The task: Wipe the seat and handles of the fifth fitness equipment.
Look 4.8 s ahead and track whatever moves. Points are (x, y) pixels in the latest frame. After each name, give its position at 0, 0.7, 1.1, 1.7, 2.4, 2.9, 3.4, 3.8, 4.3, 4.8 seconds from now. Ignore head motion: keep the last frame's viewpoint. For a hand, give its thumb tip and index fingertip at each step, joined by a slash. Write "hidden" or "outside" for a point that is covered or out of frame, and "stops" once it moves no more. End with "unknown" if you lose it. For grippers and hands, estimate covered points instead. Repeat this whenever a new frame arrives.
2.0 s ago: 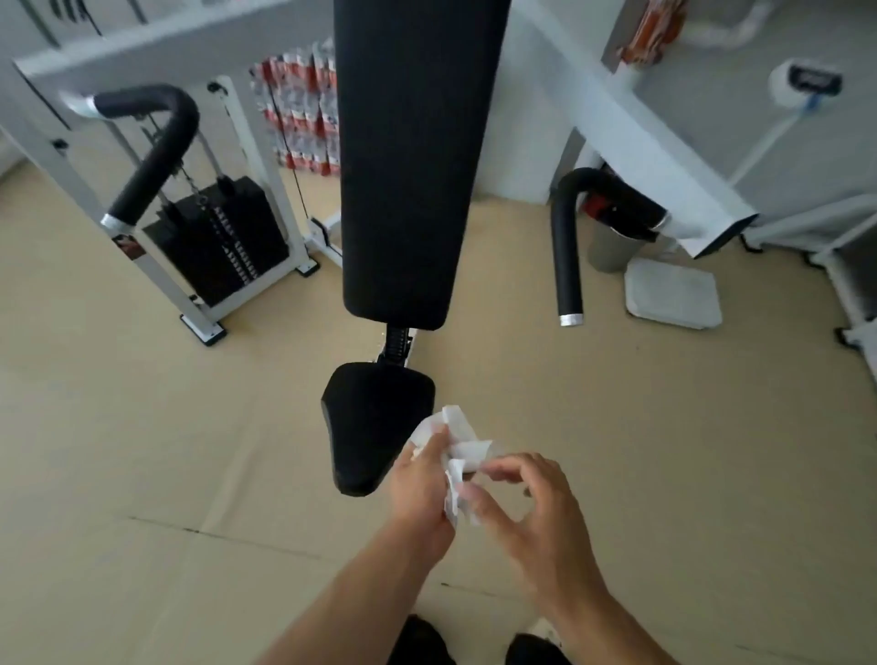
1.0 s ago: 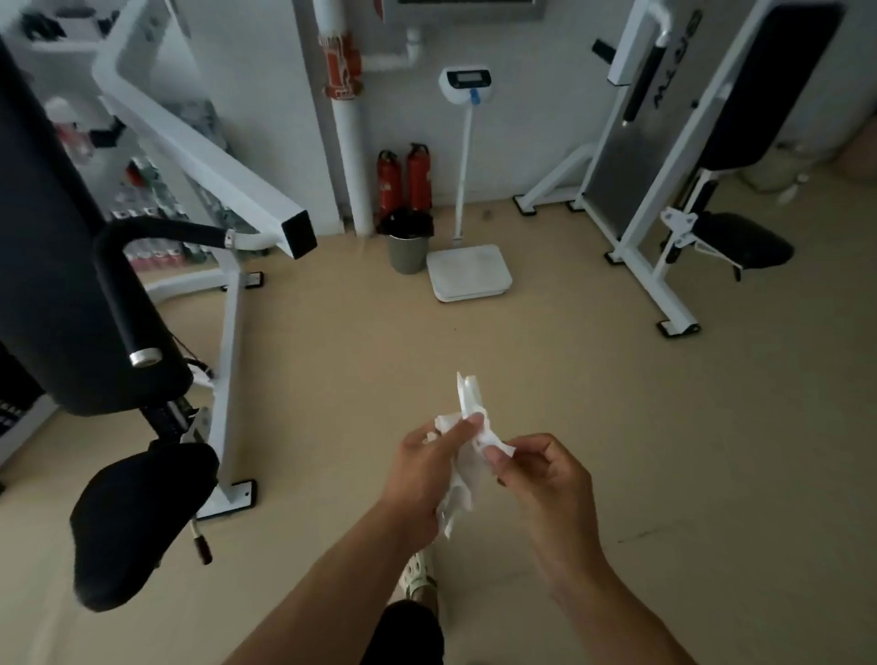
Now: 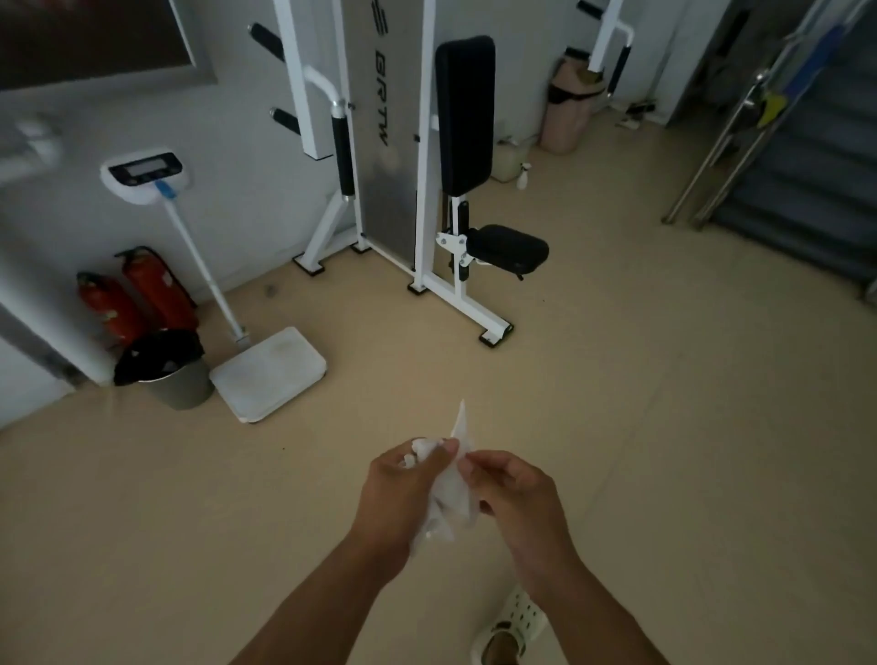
crumpled bunch of white wipes: (438, 500) (543, 286) (540, 217) (563, 189) (531, 153) (516, 140) (509, 151) (517, 135) (514, 130) (503, 132)
single white wipe: (460, 459) (558, 269) hidden hidden (529, 143) (514, 133) (524, 79) (469, 68) (463, 66) (472, 99)
left hand: (453, 445)/(455, 466) (548, 269)/(556, 275) (540, 203)/(544, 212) (563, 180)/(566, 183) (527, 148)/(529, 155) (507, 134)/(513, 142) (502, 148)/(506, 150) (510, 134)/(508, 129) (494, 118)/(497, 117) (486, 128)/(489, 120)
right hand: (463, 463)/(463, 462) (557, 270)/(561, 272) (550, 194)/(545, 196) (566, 177)/(560, 181) (534, 144)/(533, 143) (517, 126)/(516, 130) (530, 75)/(531, 76) (482, 82)/(476, 82) (471, 74)/(460, 57) (483, 102)/(469, 95)

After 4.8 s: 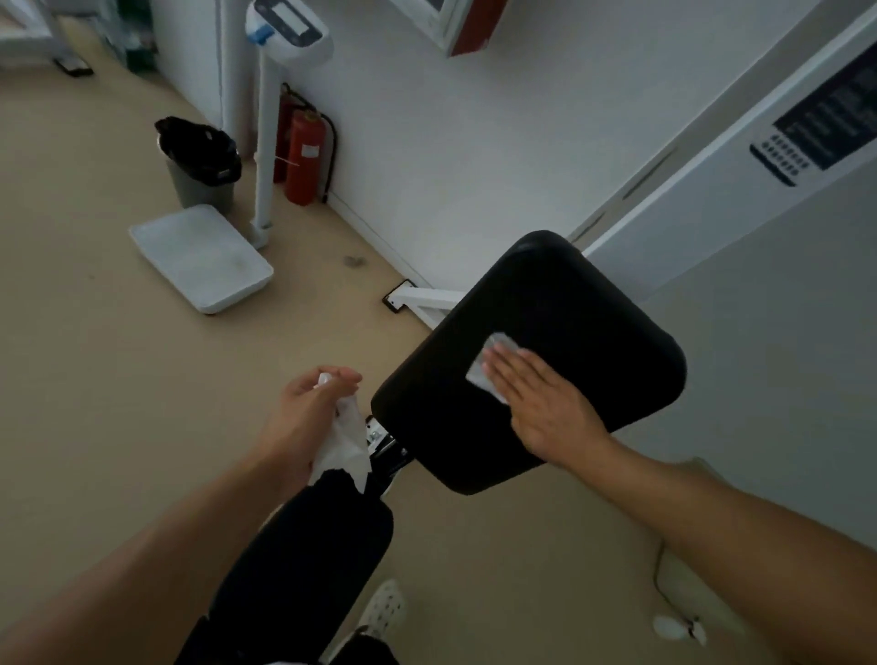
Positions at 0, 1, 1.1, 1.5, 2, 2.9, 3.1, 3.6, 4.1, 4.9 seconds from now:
crumpled bunch of white wipes: (343, 439) (291, 583) (331, 558) (405, 509) (388, 517) (390, 560) (393, 568) (395, 600) (432, 520) (487, 444)
single white wipe: (492, 365) (460, 319) (460, 357) (505, 299) (475, 390) (386, 391) (426, 453) (376, 394) (495, 429) (541, 245)
left hand: (349, 386)/(362, 385) (258, 569)/(257, 550) (298, 536)/(305, 520) (385, 485)/(383, 464) (364, 490)/(364, 473) (364, 518)/(362, 515) (365, 534)/(365, 526) (364, 565)/(370, 552) (410, 477)/(420, 468) (475, 394)/(489, 390)
right hand: (507, 399)/(493, 350) (461, 372)/(441, 318) (469, 410)/(448, 355) (487, 355)/(478, 291) (490, 432)/(457, 393) (406, 434)/(379, 399) (455, 494)/(422, 466) (391, 435)/(367, 400) (515, 479)/(482, 441) (527, 283)/(540, 217)

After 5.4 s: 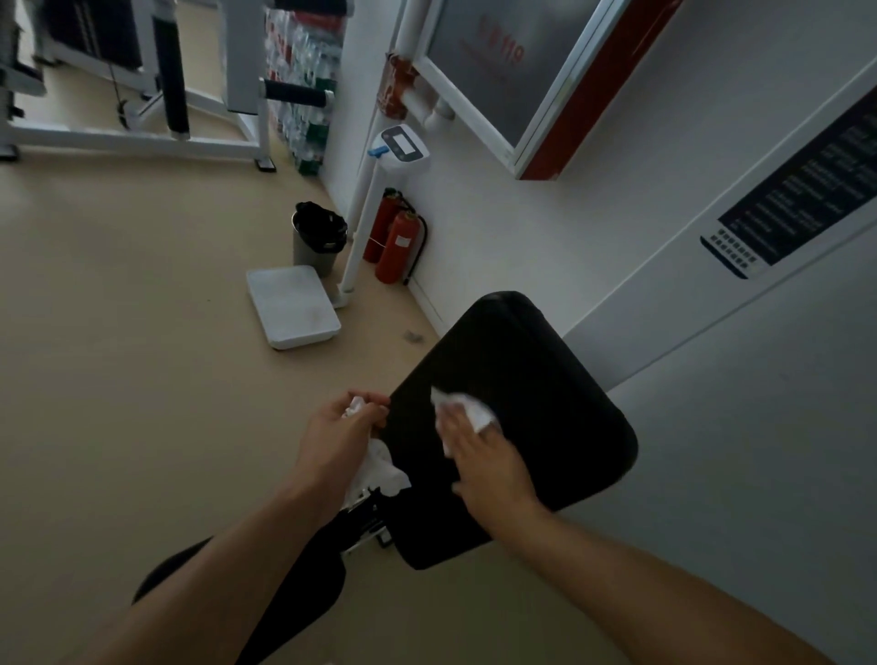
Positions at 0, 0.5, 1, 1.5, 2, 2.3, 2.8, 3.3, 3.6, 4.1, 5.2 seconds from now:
crumpled bunch of white wipes: (377, 466) (380, 481) (470, 414) (551, 292) (613, 366) (610, 358) (609, 353) (559, 290) (415, 353) (330, 385) (321, 613)
single white wipe: (462, 415) (513, 329) (578, 418) (579, 398) (587, 483) (608, 467) (607, 473) (591, 412) (535, 345) (472, 312) (413, 518)
left hand: (376, 408)/(390, 408) (385, 427)/(396, 421) (487, 352)/(492, 350) (569, 290)/(565, 286) (636, 367)/(624, 367) (630, 357)/(616, 360) (629, 353)/(614, 356) (584, 288)/(583, 294) (438, 342)/(441, 352) (348, 373)/(355, 383) (322, 588)/(335, 591)
right hand: (447, 480)/(444, 414) (510, 352)/(504, 322) (572, 431)/(603, 397) (573, 414)/(604, 376) (577, 475)/(635, 465) (598, 462)/(645, 458) (586, 467)/(636, 462) (582, 427)/(607, 399) (529, 355)/(555, 311) (453, 333)/(465, 324) (436, 559)/(408, 531)

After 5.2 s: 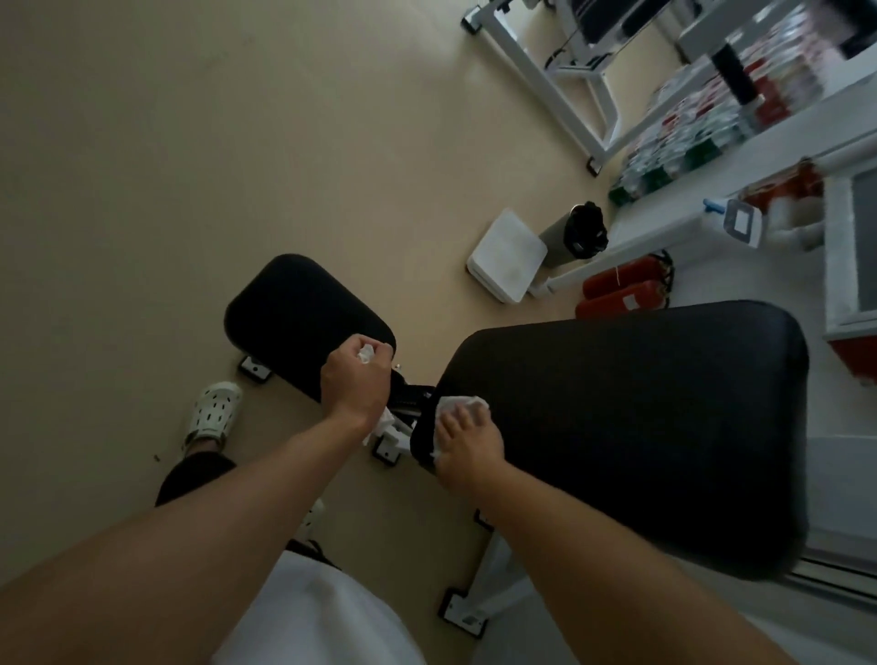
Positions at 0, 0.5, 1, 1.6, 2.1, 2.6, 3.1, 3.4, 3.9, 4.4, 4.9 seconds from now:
crumpled bunch of white wipes: (366, 355) (309, 397) (303, 391) (249, 355) (215, 259) (265, 256) (260, 259) (259, 259) (260, 259) (187, 272) (214, 268)
single white wipe: (458, 414) (434, 398) (493, 331) (356, 423) (317, 329) (337, 303) (325, 354) (332, 293) (378, 333) (308, 328) (256, 295)
left hand: (383, 344)/(387, 356) (326, 382)/(330, 396) (322, 378)/(327, 390) (271, 353)/(271, 366) (236, 266)/(234, 274) (281, 247)/(269, 257) (272, 248)/(263, 259) (270, 248)/(262, 259) (267, 250)/(263, 260) (203, 262)/(206, 276) (198, 239)/(207, 263)
right hand: (439, 456)/(441, 419) (419, 432)/(425, 399) (472, 356)/(484, 327) (371, 396)/(358, 404) (295, 325)/(344, 327) (321, 297)/(353, 295) (317, 351)/(341, 351) (324, 294)/(350, 290) (364, 322)/(391, 329) (290, 329)/(318, 319) (230, 314)/(250, 287)

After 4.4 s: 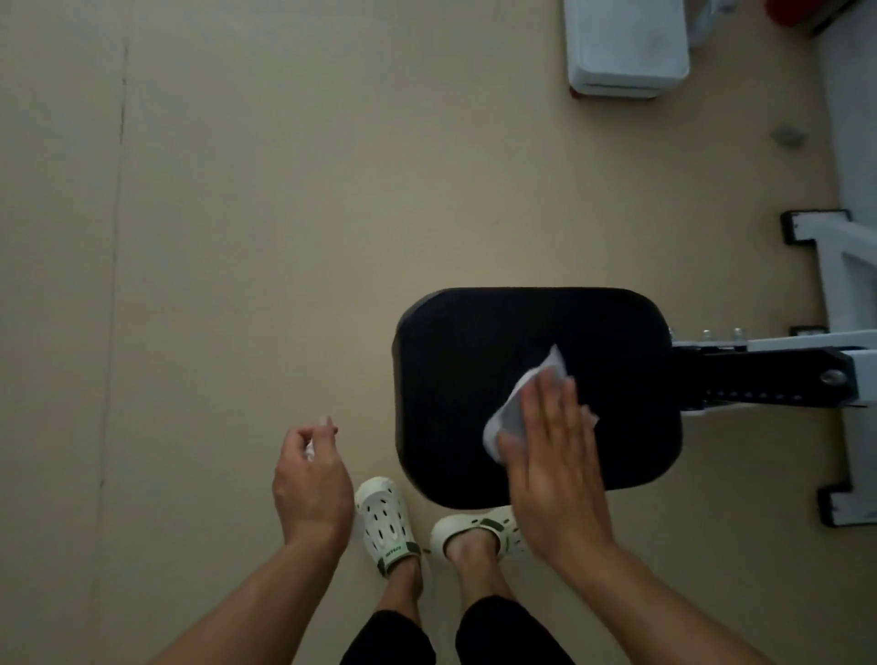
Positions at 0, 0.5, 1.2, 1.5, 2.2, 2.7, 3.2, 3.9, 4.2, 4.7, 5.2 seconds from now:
crumpled bunch of white wipes: (310, 450) (336, 423) (379, 381) (391, 334) (392, 331) (399, 310) (432, 277) (436, 277) (432, 276) (420, 278) (404, 291)
single white wipe: (532, 404) (419, 412) (565, 330) (567, 404) (611, 298) (572, 342) (560, 436) (608, 426) (645, 344) (647, 357) (465, 382)
left hand: (315, 418)/(334, 428) (281, 406)/(322, 422) (387, 346)/(397, 367) (396, 310)/(392, 329) (398, 309)/(390, 328) (401, 307)/(397, 315) (499, 341)/(503, 329) (503, 338)/(501, 331) (505, 335)/(501, 330) (483, 289)/(501, 296) (425, 284)/(435, 286)
right hand: (511, 431)/(531, 375) (413, 473)/(402, 405) (550, 346)/(570, 298) (545, 400)/(586, 355) (592, 284)/(585, 296) (532, 345)/(574, 311) (527, 417)/(578, 407) (575, 403)/(619, 395) (610, 321)/(655, 309) (626, 337)/(677, 337) (407, 391)/(456, 355)

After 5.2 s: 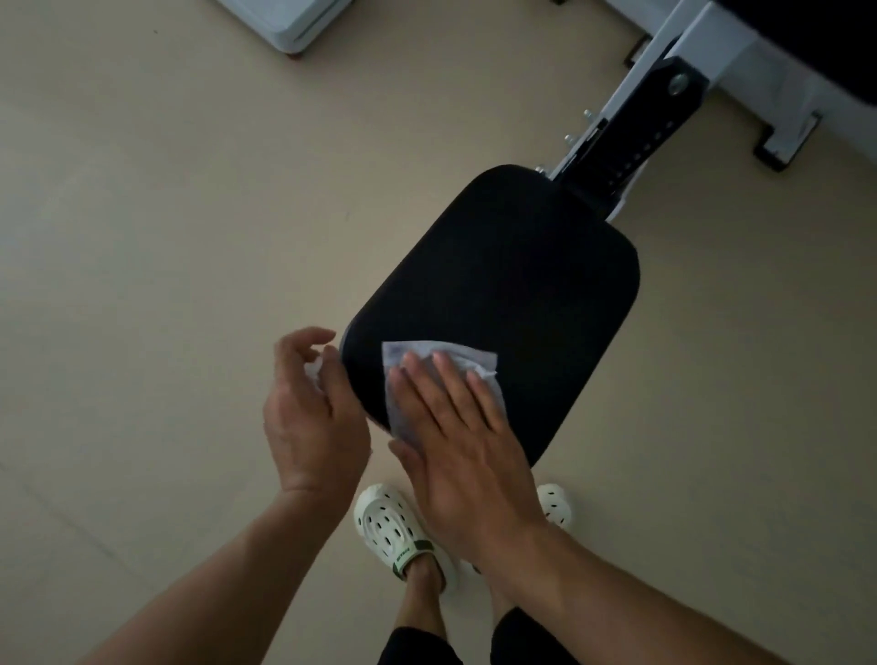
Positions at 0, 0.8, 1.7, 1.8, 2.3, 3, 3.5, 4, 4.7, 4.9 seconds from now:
crumpled bunch of white wipes: (314, 373) (371, 332) (368, 332) (368, 334) (340, 379) (282, 448) (268, 457) (325, 517) hidden hidden
single white wipe: (436, 380) (549, 407) (610, 271) (605, 284) (545, 204) (481, 202) (354, 356) (547, 433) hidden hidden
left hand: (323, 350)/(332, 342) (476, 327)/(470, 323) (478, 327)/(473, 322) (479, 325)/(475, 318) (384, 340)/(388, 324) (285, 432)/(284, 407) (276, 442)/(278, 418) (341, 499)/(355, 476) unknown
right hand: (402, 436)/(409, 368) (547, 387)/(591, 368) (620, 254)/(639, 240) (584, 298)/(617, 271) (514, 213)/(540, 169) (444, 216)/(463, 183) (371, 421)/(313, 383) (557, 475)/(543, 437) unknown

